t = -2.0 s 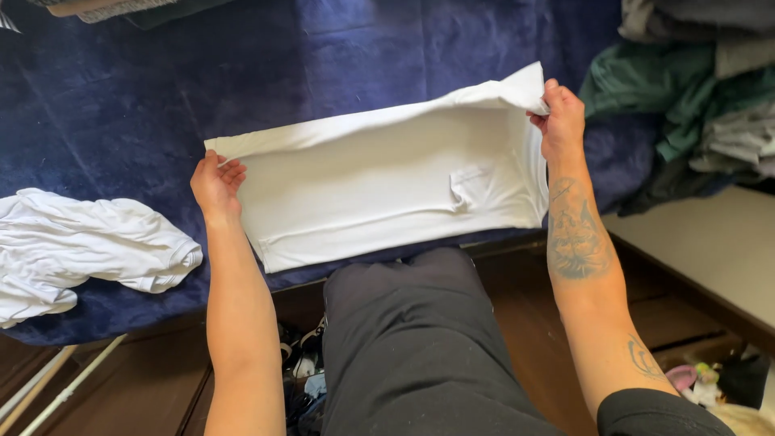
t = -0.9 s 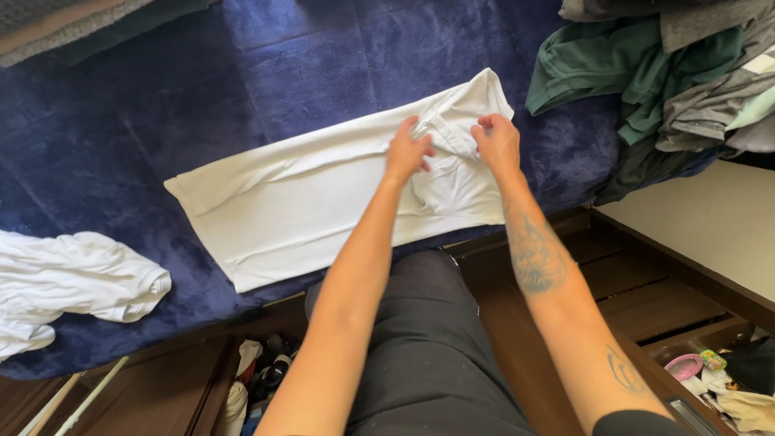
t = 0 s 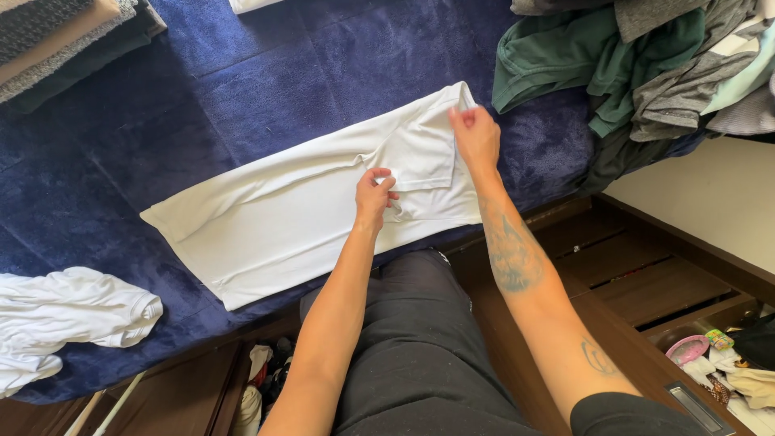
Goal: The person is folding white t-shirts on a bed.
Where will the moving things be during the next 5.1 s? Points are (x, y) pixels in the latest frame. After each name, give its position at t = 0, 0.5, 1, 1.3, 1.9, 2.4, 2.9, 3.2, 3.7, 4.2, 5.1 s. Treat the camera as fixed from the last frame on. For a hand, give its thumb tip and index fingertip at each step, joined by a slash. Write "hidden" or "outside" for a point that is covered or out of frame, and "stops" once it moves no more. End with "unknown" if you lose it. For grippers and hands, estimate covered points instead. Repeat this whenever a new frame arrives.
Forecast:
white V-neck t-shirt: (329, 206) (329, 200) (321, 205) (321, 202) (332, 194) (315, 198) (301, 210) (294, 210) (295, 217) (302, 219) (316, 212)
left hand: (392, 179)/(389, 172) (412, 186)/(408, 174) (427, 187)/(432, 181) (425, 205)/(423, 206) (400, 220)/(407, 204) (340, 223)/(340, 208) (174, 205)/(187, 209) (166, 210)/(182, 215) (151, 216)/(162, 220) (166, 216)/(160, 222) (237, 213)/(201, 186)
right hand: (449, 113)/(462, 120) (437, 156)/(442, 137) (438, 135)/(441, 108) (482, 167)/(481, 164) (467, 186)/(482, 174) (431, 187)/(434, 178) (380, 203)/(374, 195) (382, 206)/(381, 199) (364, 183)/(360, 177) (341, 192)/(347, 177) (419, 160)/(427, 119)

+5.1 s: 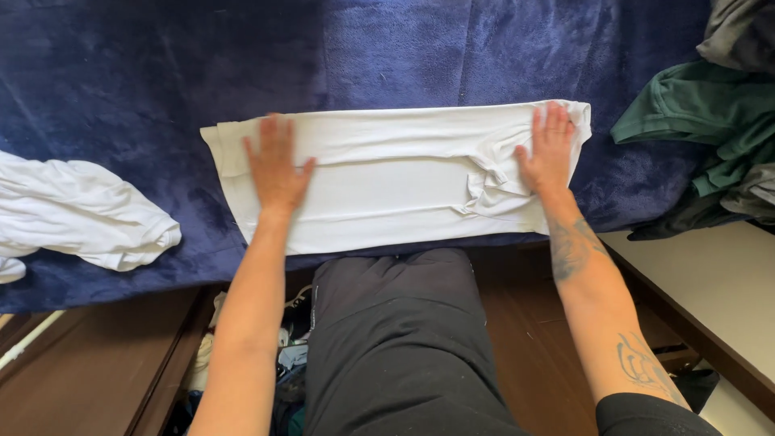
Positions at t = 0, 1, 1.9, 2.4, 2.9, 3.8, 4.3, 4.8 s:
white V-neck t-shirt: (400, 177) (349, 227) (392, 246) (427, 216) (425, 209) (513, 170) (509, 165) (479, 241)
left hand: (315, 159)/(286, 119) (209, 290)/(189, 294) (341, 311)/(332, 308) (424, 282)/(415, 276) (337, 266)/(327, 263) (567, 246)/(555, 233) (541, 226)/(547, 220) (418, 275)/(420, 261)
right hand: (512, 149)/(536, 110) (270, 211)/(275, 206) (309, 200)/(305, 194) (413, 166)/(409, 158) (305, 182)/(317, 146) (575, 108)/(575, 97) (571, 112)/(575, 87) (583, 187)/(563, 208)

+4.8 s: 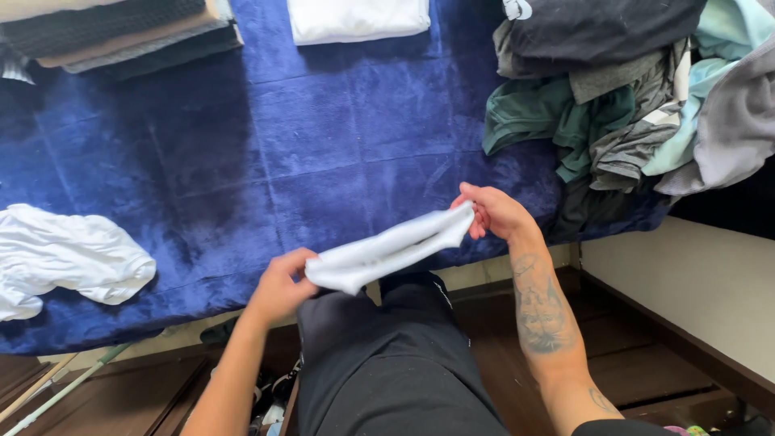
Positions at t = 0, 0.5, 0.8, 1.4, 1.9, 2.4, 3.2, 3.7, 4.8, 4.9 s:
white V-neck t-shirt: (390, 251) (349, 214) (357, 222) outside outside (354, 23) stops
white crew-neck t-shirt: (75, 254) (75, 254) (75, 254) (75, 254) (75, 254) (75, 254) (75, 254) (75, 254) outside outside
left hand: (321, 280)/(323, 268) (309, 234)/(306, 243) (312, 239)/(317, 239) outside (290, 17)/(286, 25) outside (264, 147)/(235, 119) (277, 262)/(259, 253) outside outside
right hand: (463, 189)/(453, 210) (401, 210)/(403, 212) (411, 224)/(412, 220) outside (425, 11)/(427, 22) outside (375, 118)/(395, 86) (382, 177)/(392, 156) (88, 409)/(97, 381) (24, 430)/(23, 392)

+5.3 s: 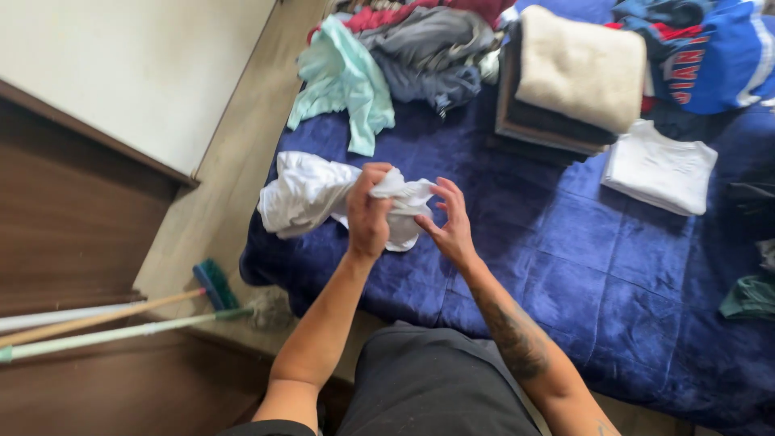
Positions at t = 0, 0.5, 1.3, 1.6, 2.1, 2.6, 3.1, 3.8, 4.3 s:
white crew-neck t-shirt: (381, 203) (487, 205) (661, 277) (690, 299) (744, 299) outside outside (675, 434) outside
left hand: (388, 193)/(392, 185) (532, 132)/(479, 160) outside/(755, 188) outside/(759, 222) outside outside outside (738, 321)/(742, 317) outside
right hand: (420, 215)/(433, 189) (619, 189)/(635, 180) outside outside outside outside outside outside outside

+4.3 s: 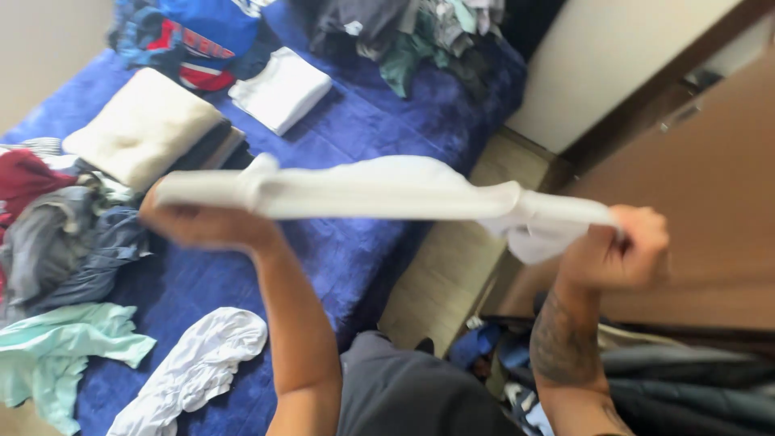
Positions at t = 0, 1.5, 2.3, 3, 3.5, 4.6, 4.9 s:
white crew-neck t-shirt: (394, 191) (337, 143) (322, 112) (323, 112) (319, 106) (296, 96) (294, 89)
left hand: (183, 178)/(181, 184) (319, 169)/(316, 169) (302, 203)/(304, 211) (308, 201)/(304, 206) (270, 185)/(274, 190) (187, 150)/(194, 153) (211, 137)/(213, 140)
right hand: (617, 209)/(618, 219) (406, 154)/(420, 158) (425, 74)/(429, 80) (409, 62)/(410, 64) (386, 40)/(386, 35) outside outside

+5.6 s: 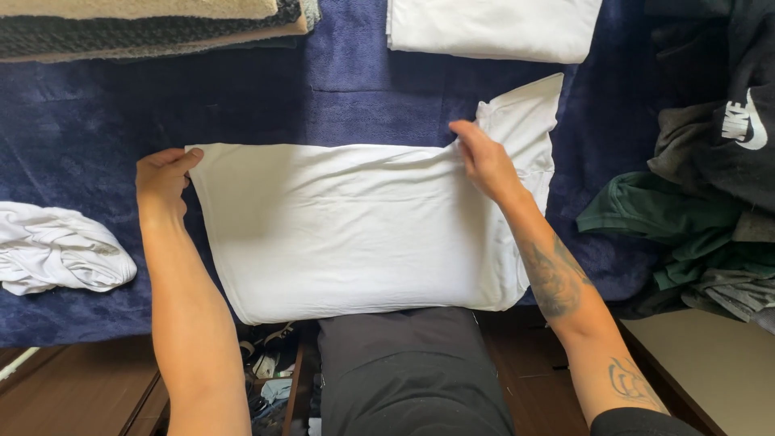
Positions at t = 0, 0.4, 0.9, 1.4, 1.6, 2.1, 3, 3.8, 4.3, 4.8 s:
white crew-neck t-shirt: (369, 228) (363, 226) (378, 226) (383, 227) (381, 225) (381, 227) (413, 219) (444, 210) (442, 214) (427, 219)
left hand: (200, 150)/(199, 153) (165, 145)/(171, 152) (394, 161)/(386, 129) (362, 156)/(337, 150) (299, 162)/(267, 163) (253, 148)/(221, 151) (375, 174)/(354, 136) (547, 97)/(517, 77) (523, 158)/(524, 142) (520, 187)/(522, 151)
right hand: (470, 139)/(457, 122) (460, 122)/(462, 121) (459, 118)/(460, 115) (426, 169)/(440, 140) (423, 163)/(443, 130) (421, 162)/(441, 129) (530, 166)/(557, 134) (603, 84)/(602, 95) (586, 76)/(587, 98) (523, 192)/(546, 165)

